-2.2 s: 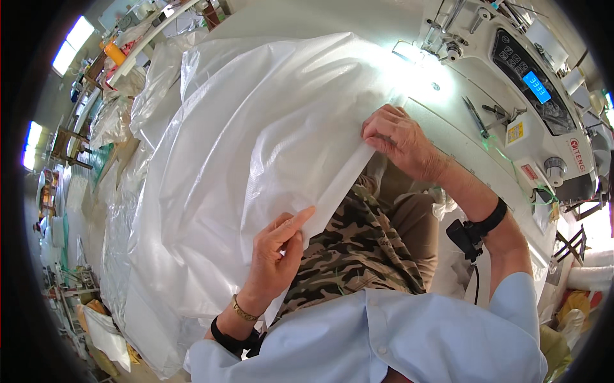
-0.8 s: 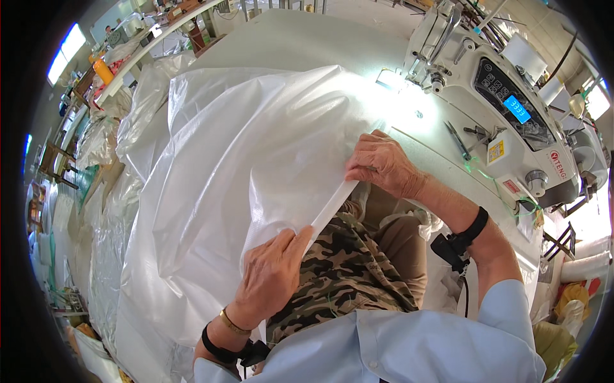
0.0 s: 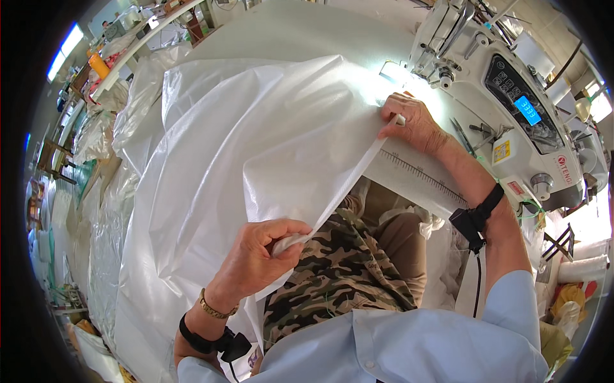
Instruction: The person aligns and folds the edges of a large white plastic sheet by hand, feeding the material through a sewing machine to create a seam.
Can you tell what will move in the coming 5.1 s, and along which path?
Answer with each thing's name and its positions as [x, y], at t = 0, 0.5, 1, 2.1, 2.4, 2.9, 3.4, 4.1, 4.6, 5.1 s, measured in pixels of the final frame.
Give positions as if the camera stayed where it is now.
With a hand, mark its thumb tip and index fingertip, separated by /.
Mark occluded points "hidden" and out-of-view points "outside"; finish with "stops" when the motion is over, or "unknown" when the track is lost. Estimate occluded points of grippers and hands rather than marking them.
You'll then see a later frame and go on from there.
large white plastic sheet: [238, 172] [245, 176] [263, 166] [263, 123] [271, 152] [251, 163] [263, 161] [285, 187] [276, 179] [284, 196]
left hand: [299, 246]/[308, 234] [324, 259]/[332, 252] [335, 248]/[332, 250] [382, 135]/[378, 131] [312, 247]/[300, 216] [282, 261]/[274, 247] [261, 258]/[246, 267] [196, 303]/[201, 301] [173, 268]/[170, 248] [305, 280]/[304, 264]
right hand: [380, 138]/[391, 121] [384, 112]/[399, 99] [383, 131]/[398, 112] [393, 127]/[393, 110] [408, 121]/[413, 111] [327, 257]/[339, 226] [373, 273]/[363, 271] [282, 292]/[260, 267] [279, 299]/[279, 302] [291, 322]/[301, 321]

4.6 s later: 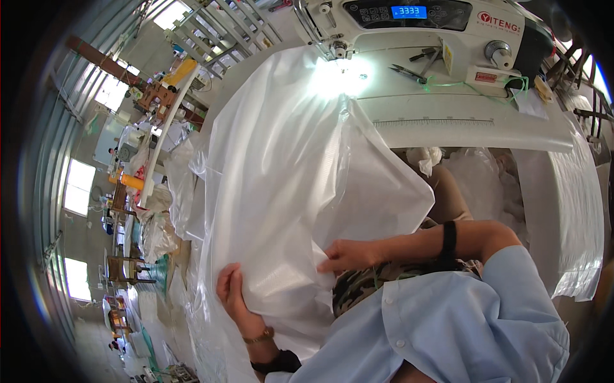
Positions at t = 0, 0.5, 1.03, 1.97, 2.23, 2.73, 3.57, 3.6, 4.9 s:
large white plastic sheet: [283, 187] [289, 194] [281, 204] [288, 203] [287, 196] [274, 203] [273, 206] [273, 206] [271, 179]
left hand: [236, 274]/[232, 263] [327, 246]/[321, 234] [313, 234]/[316, 236] [339, 239]/[341, 242] [340, 232]/[341, 239] [346, 237]/[350, 234] [341, 238]/[346, 243] [340, 238]/[346, 243] [330, 248]/[330, 249]
right hand: [322, 273]/[329, 279] [340, 292]/[354, 291] [348, 228]/[359, 226] [345, 267]/[343, 260] [376, 237]/[369, 223] [384, 230]/[397, 229] [352, 288]/[368, 282] [352, 289]/[367, 282] [329, 239]/[318, 232]

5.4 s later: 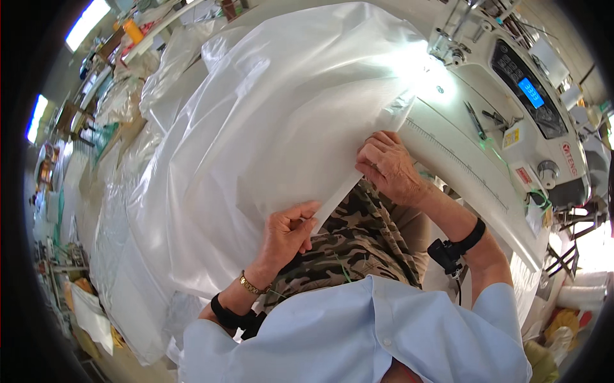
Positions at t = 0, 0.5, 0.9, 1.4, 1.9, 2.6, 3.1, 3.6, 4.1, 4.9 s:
large white plastic sheet: [264, 144] [257, 150] [265, 140] [279, 120] [294, 102] [296, 94] [282, 88] [292, 102] [299, 110] [297, 118]
left hand: [313, 222]/[321, 215] [328, 214]/[326, 206] [311, 206]/[315, 200] [331, 225]/[339, 217] [347, 207]/[341, 211] [388, 141]/[386, 142] [405, 104]/[408, 95] [307, 190]/[299, 176] [269, 204]/[268, 198] [199, 199]/[215, 183]
right hand: [358, 167]/[365, 162] [356, 183]/[362, 172] [375, 152]/[383, 143] [394, 109]/[408, 95] [398, 112]/[417, 94] [398, 112]/[414, 89] [410, 104]/[413, 86] [404, 102]/[407, 105] [401, 135]/[409, 141] [323, 194]/[324, 180]

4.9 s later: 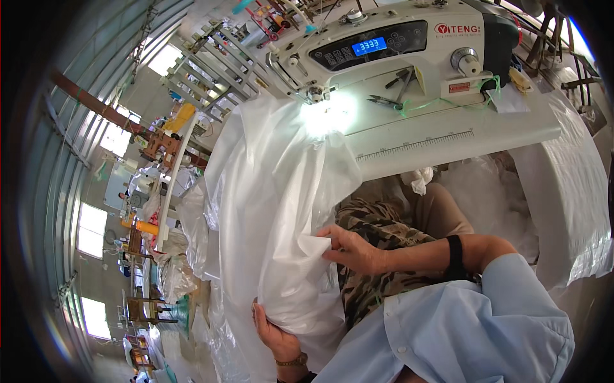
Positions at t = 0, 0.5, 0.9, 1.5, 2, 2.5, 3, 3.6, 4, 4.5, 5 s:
large white plastic sheet: [273, 225] [277, 223] [283, 224] [279, 226] [282, 217] [274, 217] [273, 218] [272, 226] [269, 227] [261, 200] [265, 221]
left hand: [254, 305]/[261, 291] [286, 261]/[278, 260] [324, 247]/[323, 240] [340, 238]/[339, 240] [335, 225]/[340, 228] [335, 200]/[339, 205] [348, 195]/[346, 173] [351, 194]/[346, 174] [328, 168]/[335, 178] [325, 158]/[322, 161] [337, 191]/[337, 197]
right hand: [324, 255]/[320, 245] [331, 299]/[343, 304] [351, 257]/[360, 257] [340, 242]/[347, 237] [343, 270]/[352, 262] [356, 233]/[369, 220] [361, 171]/[358, 164] [346, 172]/[340, 168] [351, 187]/[332, 181] [285, 207]/[277, 195] [345, 198]/[340, 192]

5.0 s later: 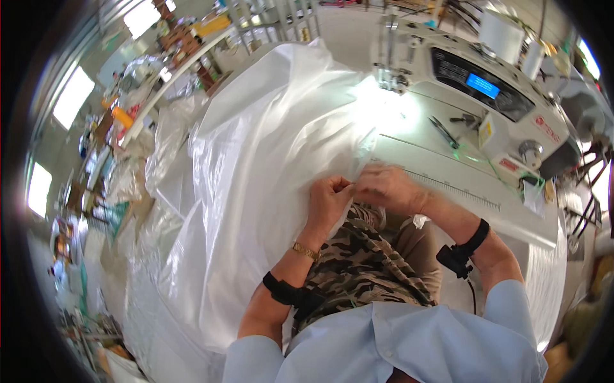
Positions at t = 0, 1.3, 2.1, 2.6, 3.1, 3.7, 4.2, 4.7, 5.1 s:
large white plastic sheet: [264, 177] [270, 185] [278, 170] [284, 146] [280, 144] [284, 147] [282, 139] [279, 144] [293, 148]
left hand: [355, 185]/[350, 191] [357, 189]/[359, 173] [363, 193]/[366, 180] [354, 183]/[360, 170] [373, 139]/[372, 142] [367, 151]/[367, 149] [367, 132]/[363, 135] [374, 135]/[367, 136] [221, 79]/[224, 76]
right hand: [363, 199]/[361, 190] [367, 184]/[365, 175] [371, 137]/[380, 122] [371, 147]/[379, 124] [382, 134]/[381, 124] [389, 132]/[384, 126] [385, 132]/[382, 125] [385, 136]/[382, 126] [396, 142]/[396, 124]

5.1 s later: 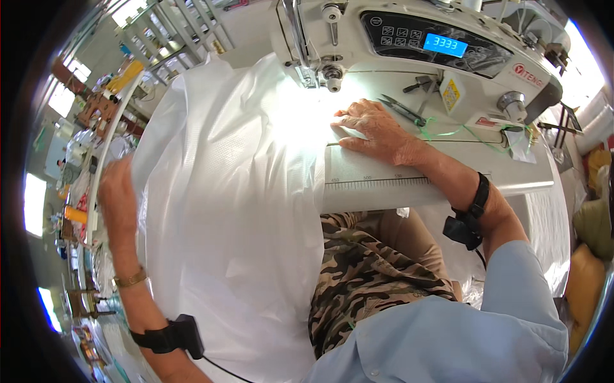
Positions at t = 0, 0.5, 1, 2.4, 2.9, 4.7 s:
large white plastic sheet: [230, 206] [242, 211] [209, 263] [195, 288] [145, 300] [237, 249]
left hand: [124, 163]/[127, 156] [186, 190]/[180, 191] [118, 329]/[109, 326] outside unknown
right hand: [344, 144]/[336, 120] [320, 147]/[313, 140] [355, 117]/[349, 106] [268, 282]/[259, 253] [263, 300]/[248, 286] [315, 259]/[316, 265]

